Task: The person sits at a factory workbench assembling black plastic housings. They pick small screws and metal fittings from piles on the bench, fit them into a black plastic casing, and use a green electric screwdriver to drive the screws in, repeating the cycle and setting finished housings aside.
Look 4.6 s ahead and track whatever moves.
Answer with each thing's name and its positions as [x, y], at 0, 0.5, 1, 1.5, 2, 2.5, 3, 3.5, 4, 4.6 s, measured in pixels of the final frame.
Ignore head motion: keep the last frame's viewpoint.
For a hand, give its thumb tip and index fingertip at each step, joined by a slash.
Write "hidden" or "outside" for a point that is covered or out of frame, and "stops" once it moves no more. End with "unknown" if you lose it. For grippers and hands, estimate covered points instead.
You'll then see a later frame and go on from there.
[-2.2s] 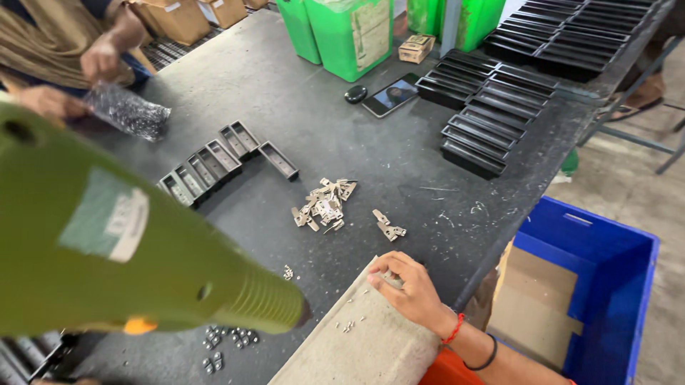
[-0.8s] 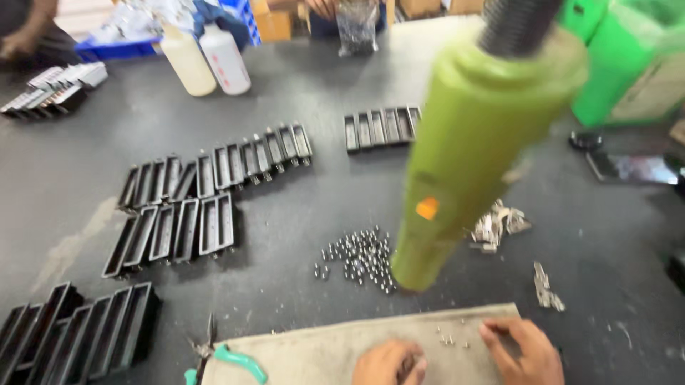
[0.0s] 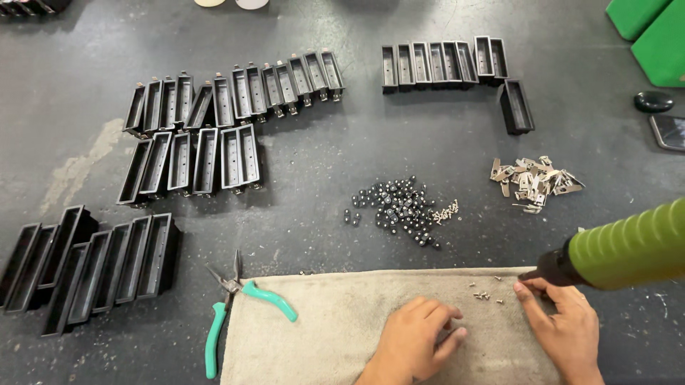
right hand: [518, 288]/[528, 282] [520, 287]/[528, 282] [519, 286]/[526, 281] [577, 296]/[627, 269] [534, 270]/[537, 270] [510, 278]/[514, 267] [505, 284]/[511, 272] [502, 288]/[505, 274] [668, 329]/[663, 311] outside

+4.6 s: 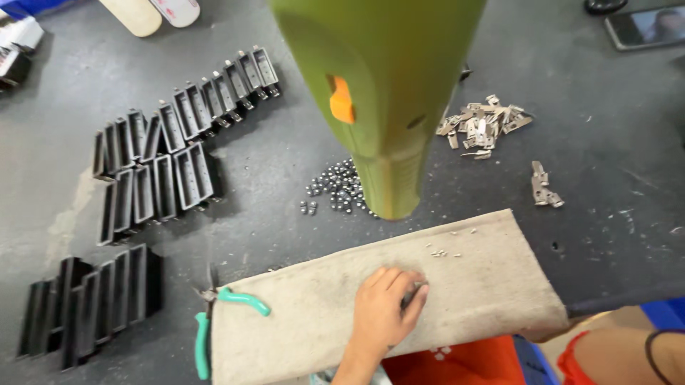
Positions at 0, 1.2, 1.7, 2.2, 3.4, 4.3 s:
green electric screwdriver: [383, 80] [383, 80] [383, 80] [383, 80] [383, 80] [523, 112]
black plastic housing: [320, 46] [320, 46] [321, 47] [302, 141] [419, 261] [398, 272]
left hand: [423, 291]/[417, 282] [339, 74]/[318, 49] [337, 68]/[323, 46] [274, 98]/[285, 99] [401, 238]/[395, 225] [378, 238]/[383, 223]
right hand: [657, 278]/[660, 240] [589, 225]/[587, 213] [578, 225]/[575, 214] [577, 204]/[573, 195] [545, 168]/[559, 125] [480, 144]/[487, 61]

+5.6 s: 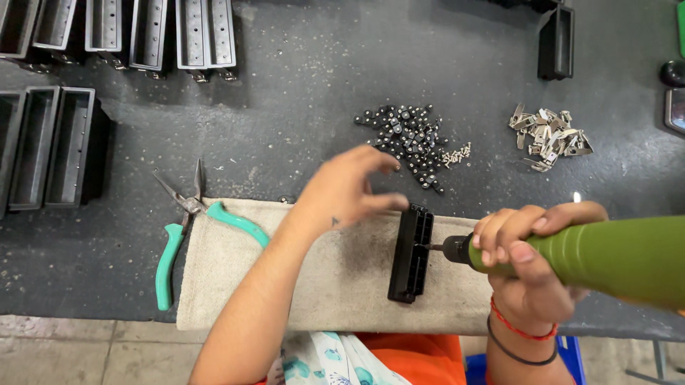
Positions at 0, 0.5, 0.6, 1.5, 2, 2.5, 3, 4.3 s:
green electric screwdriver: [605, 257] [604, 244] [603, 243] [595, 241] [611, 249] [619, 241] stops
left hand: [398, 205]/[392, 170] [410, 278]/[425, 209] [410, 278]/[422, 210] [363, 151]/[360, 143] [351, 161]/[352, 153] stops
right hand: [524, 246]/[548, 227] [540, 245]/[560, 224] [531, 244]/[552, 228] [531, 242]/[546, 227] [557, 255]/[575, 236] [570, 253]/[582, 235] [576, 249]/[587, 234] [576, 251]/[588, 233]

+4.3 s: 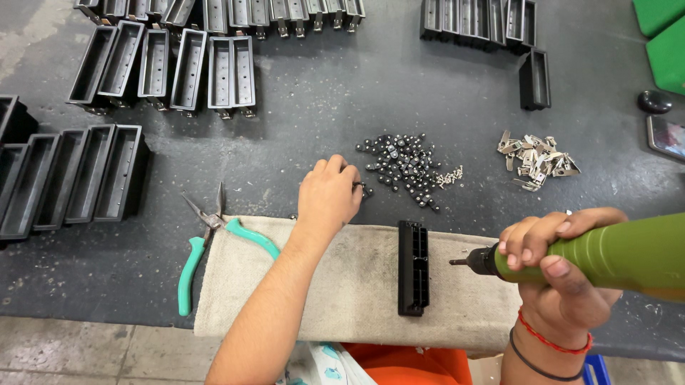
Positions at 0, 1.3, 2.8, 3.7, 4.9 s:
green electric screwdriver: [615, 257] [618, 268] [597, 257] [586, 256] [586, 254]
small black roller fitting: [356, 186] [427, 251] [420, 261] stops
left hand: [358, 187]/[354, 182] [430, 256]/[426, 247] [417, 272]/[416, 263] [420, 275]/[418, 269] [406, 246]/[417, 227]
right hand: [556, 258]/[567, 242] [565, 271]/[575, 252] [518, 252]/[537, 241] [501, 249]/[524, 238] [486, 248]/[509, 234]

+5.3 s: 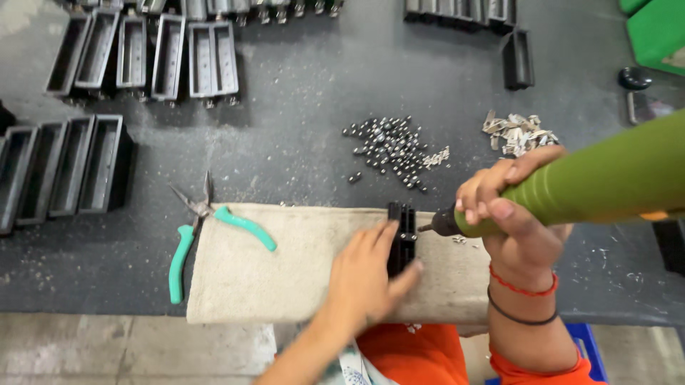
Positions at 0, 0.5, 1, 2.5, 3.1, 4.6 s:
green electric screwdriver: [594, 184] outside outside [631, 228] [681, 150] [681, 150]
black plastic housing: [401, 240] [381, 242] [389, 225] [419, 245] [411, 243] [405, 240]
left hand: [407, 265]/[390, 225] [375, 257]/[367, 230] [395, 223]/[393, 189] [438, 251]/[420, 231] [426, 251]/[413, 230] [423, 253]/[408, 228]
right hand: [496, 202]/[516, 181] [542, 204]/[565, 173] [634, 210]/[645, 174] [607, 257]/[600, 217] [552, 222]/[495, 186] [497, 148]/[502, 141]

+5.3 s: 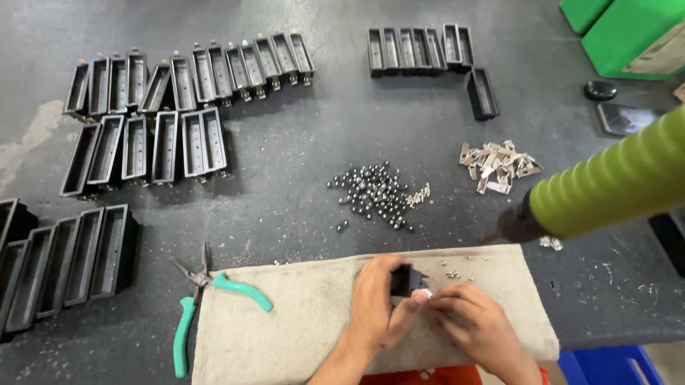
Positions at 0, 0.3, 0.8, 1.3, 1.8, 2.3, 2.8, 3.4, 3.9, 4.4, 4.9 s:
flat metal clip: [425, 294] [434, 306] [436, 305] [418, 290] [414, 293] [419, 287] [430, 257] [420, 284] [419, 284] [415, 287] [420, 287]
small silver screw: hidden hidden hidden hidden hidden hidden hidden hidden [433, 185] [438, 192] [427, 291]
left hand: [424, 293]/[404, 264] [422, 295]/[405, 264] [422, 296]/[405, 266] [421, 306]/[407, 272] [418, 312]/[409, 267] [431, 319]/[414, 263] [439, 274]/[422, 248] [444, 291]/[423, 257] [445, 293]/[422, 255] [444, 296]/[418, 257] [442, 300]/[423, 256]
right hand: [443, 316]/[440, 301] [453, 311]/[451, 293] [442, 314]/[443, 297] [428, 310]/[438, 291] [421, 309]/[431, 289] [430, 308]/[437, 294] [444, 260]/[445, 255] [453, 194]/[450, 186] [431, 183]/[429, 176] [438, 196]/[441, 188] [439, 302]/[436, 285]

